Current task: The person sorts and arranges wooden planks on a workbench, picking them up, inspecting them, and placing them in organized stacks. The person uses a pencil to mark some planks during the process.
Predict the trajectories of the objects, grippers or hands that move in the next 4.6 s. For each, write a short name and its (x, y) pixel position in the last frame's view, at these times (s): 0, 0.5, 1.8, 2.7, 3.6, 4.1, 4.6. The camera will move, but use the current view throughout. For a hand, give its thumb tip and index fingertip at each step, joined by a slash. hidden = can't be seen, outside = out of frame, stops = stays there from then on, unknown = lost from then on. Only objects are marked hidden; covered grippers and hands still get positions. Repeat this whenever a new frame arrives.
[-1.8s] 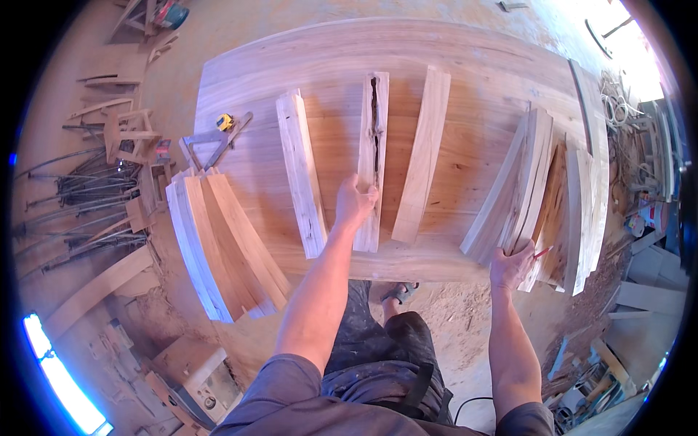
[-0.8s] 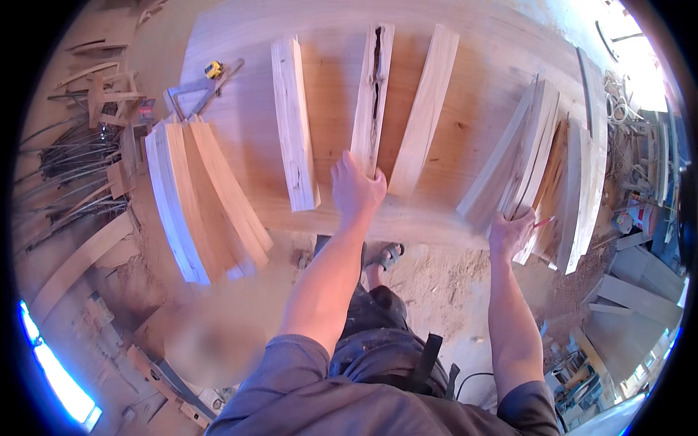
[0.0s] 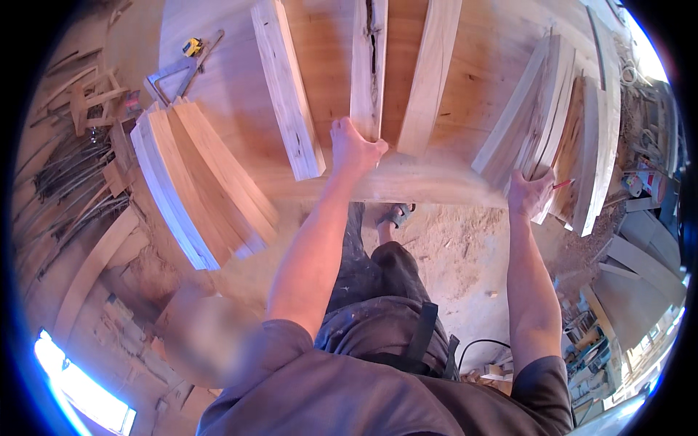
plank with wide dark split: (368, 65) (375, 146) (387, 213) (356, 108) (320, 93) (317, 124) (327, 121)
pale plank with small knots: (287, 89) (287, 89) (287, 89) (279, 96) (287, 93) (288, 127) (298, 123)
red pencil: (561, 184) (562, 183) hidden (413, 151) (422, 137) (447, 165) (468, 190)
left hand: (378, 139)/(353, 126) (368, 227)/(381, 204) (386, 229)/(392, 211) (297, 141)/(293, 128) (345, 119)/(282, 100) (287, 139)/(302, 113) (293, 135)/(306, 109)
right hand: (519, 172)/(548, 169) (525, 168)/(555, 164) (403, 263)/(396, 241) (357, 162)/(370, 149) (387, 156)/(384, 122) (468, 155)/(468, 143) (490, 180)/(484, 176)

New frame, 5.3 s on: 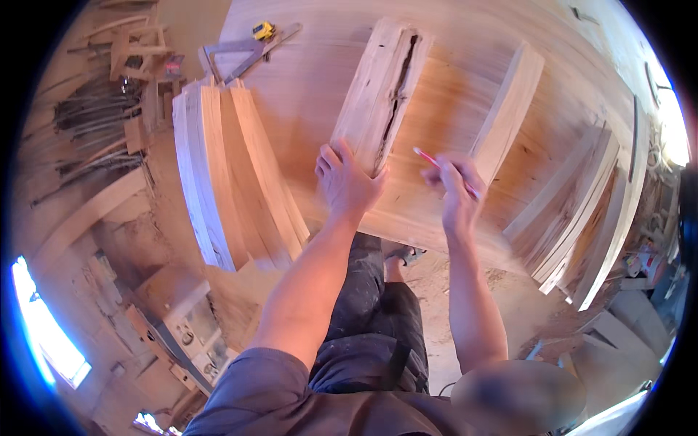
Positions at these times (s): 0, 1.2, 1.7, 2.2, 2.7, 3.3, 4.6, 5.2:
plank with wide dark split: (395, 104) (405, 105) (405, 105) (405, 105) (389, 122) (401, 123) (436, 144) (440, 139)
red pencil: (438, 166) (494, 132) (516, 127) (518, 122) (516, 117) (516, 118) (518, 118) (522, 121)
left hand: (382, 171)/(341, 139) (385, 175)/(343, 139) (385, 170)/(345, 136) (344, 212)/(319, 206) (370, 215)/(347, 208) (385, 224)/(360, 215) (419, 238)/(398, 214) (424, 241)/(403, 217)
right hand: (447, 165)/(442, 162) (471, 110)/(469, 100) (488, 133)/(500, 110) (483, 129)/(493, 113) (477, 128)/(486, 113) (478, 132)/(486, 115) (486, 129)/(490, 114) (485, 132)/(490, 115)

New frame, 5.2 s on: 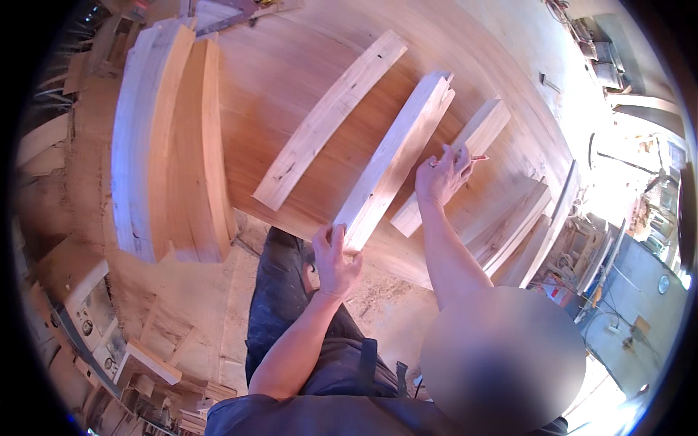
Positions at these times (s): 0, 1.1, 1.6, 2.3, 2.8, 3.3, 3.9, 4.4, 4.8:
plank with wide dark split: (395, 158) (367, 127) (362, 132) stops
smooth curved plank with tenon: (456, 161) (456, 161) (456, 161) (456, 161) (459, 153) (438, 153) (435, 163) stops
plank with thin long crack: (515, 223) (515, 223) (515, 223) (504, 171) (498, 162) (498, 162) (503, 155) (488, 171) (493, 206)
red pencil: (473, 159) (467, 150) hidden hidden (432, 212) (423, 217) (480, 210) (461, 217) (442, 224)
left hand: (357, 252)/(343, 226) (346, 161)/(324, 103) (343, 158)/(327, 108) (343, 159)/(333, 113) (345, 163)/(336, 117) (341, 158)/(329, 113) stops
right hand: (435, 160)/(445, 147) (424, 153)/(438, 143) (469, 239)/(493, 239) (475, 208)/(485, 210) (396, 199)/(440, 198) (382, 212)/(426, 203) (455, 199)/(489, 201) (452, 222)/(469, 215) (472, 257)/(468, 228)

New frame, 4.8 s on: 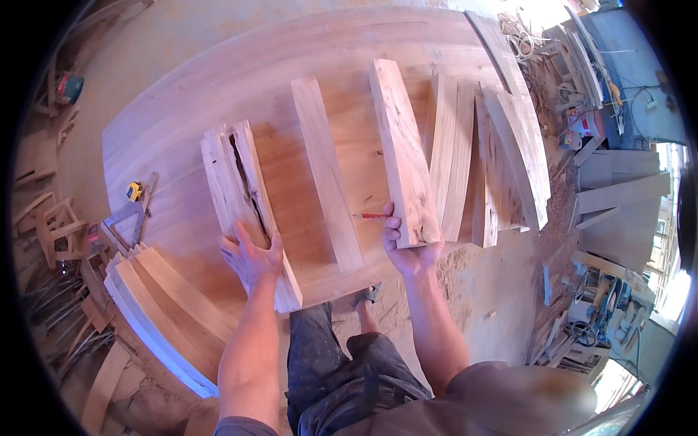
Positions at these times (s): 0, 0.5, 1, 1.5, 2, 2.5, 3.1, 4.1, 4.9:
plank with thin long crack: (405, 153) (406, 157) (364, 96) (358, 108) stops
plank with wavy grain: (517, 156) (517, 156) (517, 156) (517, 156) (502, 159) (478, 213) (491, 226) (482, 219) (457, 206)
red pencil: (375, 216) (375, 215) (408, 147) (518, 189) hidden hidden (443, 265) (437, 262) (439, 270)
left hand: (275, 237)/(235, 222) (272, 239)/(232, 222) (265, 233)/(228, 217) (263, 232)/(224, 219) (255, 232)/(217, 220) (256, 228)/(217, 217) (253, 226)/(212, 218) (256, 227)/(216, 217) (266, 229)/(224, 217)
right hand: (431, 214)/(404, 193) (426, 220)/(400, 200) (372, 161)/(387, 137) (513, 192)/(521, 178) (514, 233)/(519, 219) (466, 281)/(460, 265) (482, 281)/(462, 257) (470, 275)/(458, 256) (434, 256)/(438, 249)

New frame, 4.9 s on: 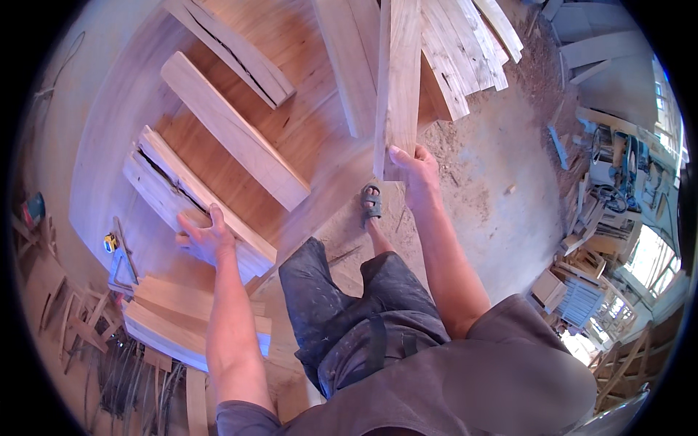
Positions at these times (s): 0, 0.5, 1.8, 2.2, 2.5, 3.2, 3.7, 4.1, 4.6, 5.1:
smooth curved plank with tenon: (233, 131) (233, 131) (233, 131) (233, 131) (233, 131) (223, 133) (217, 149) (221, 142) (235, 126) (253, 136)
plank with wavy grain: (399, 85) (385, 82) (376, 58) (344, 57) (368, 56) stops
red pencil: (405, 166) (411, 171) (423, 132) (399, 125) (428, 123) (432, 124) stops
left hand: (215, 205)/(178, 216) (214, 205)/(177, 214) (216, 207)/(179, 216) (214, 209)/(177, 218) (244, 169)/(198, 179) (263, 147)/(243, 155) (245, 166)/(244, 160) (267, 168)/(237, 183) (309, 169)/(262, 166) (332, 185)/(282, 192)
right hand: (390, 152)/(399, 141) (383, 167)/(415, 145) (367, 155)/(407, 118) (361, 159)/(386, 117) (383, 148)/(407, 108) (385, 147)/(415, 107) stops

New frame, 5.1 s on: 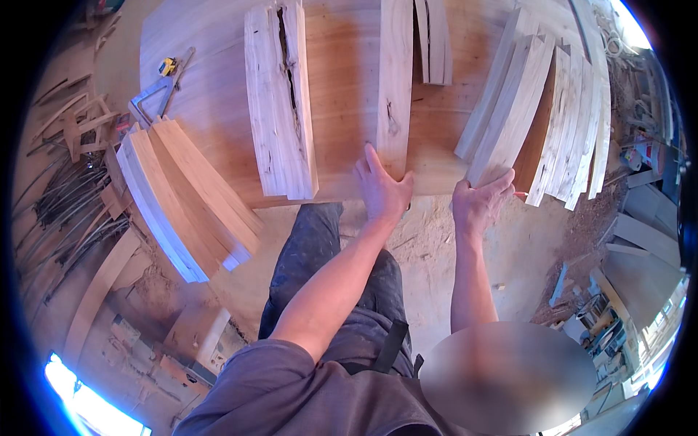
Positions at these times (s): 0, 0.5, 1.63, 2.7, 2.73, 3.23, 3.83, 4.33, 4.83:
smooth curved plank with tenon: (394, 87) (379, 77) (375, 67) (375, 67) (375, 67) (375, 67) (375, 67) (372, 75) (377, 88)
plank with wavy grain: (513, 109) (514, 109) (524, 130) (477, 157) (469, 153) (321, 100) (303, 76) stops
red pencil: (519, 194) (518, 193) (529, 192) hidden hidden (514, 143) (533, 120) stops
left hand: (407, 175)/(365, 147) (383, 176)/(372, 156) (298, 107)/(252, 92) (438, 115)/(412, 88) (446, 116)/(419, 89) (328, 105)/(320, 89) (378, 97)/(336, 67) (369, 98)/(356, 78) (368, 99)/(358, 79)
right hand: (471, 183)/(514, 170) (472, 184)/(514, 171) (483, 181)/(518, 176) (455, 219)/(453, 171) (448, 216)/(448, 168) (476, 138)/(504, 117) (502, 131)/(522, 116) stops

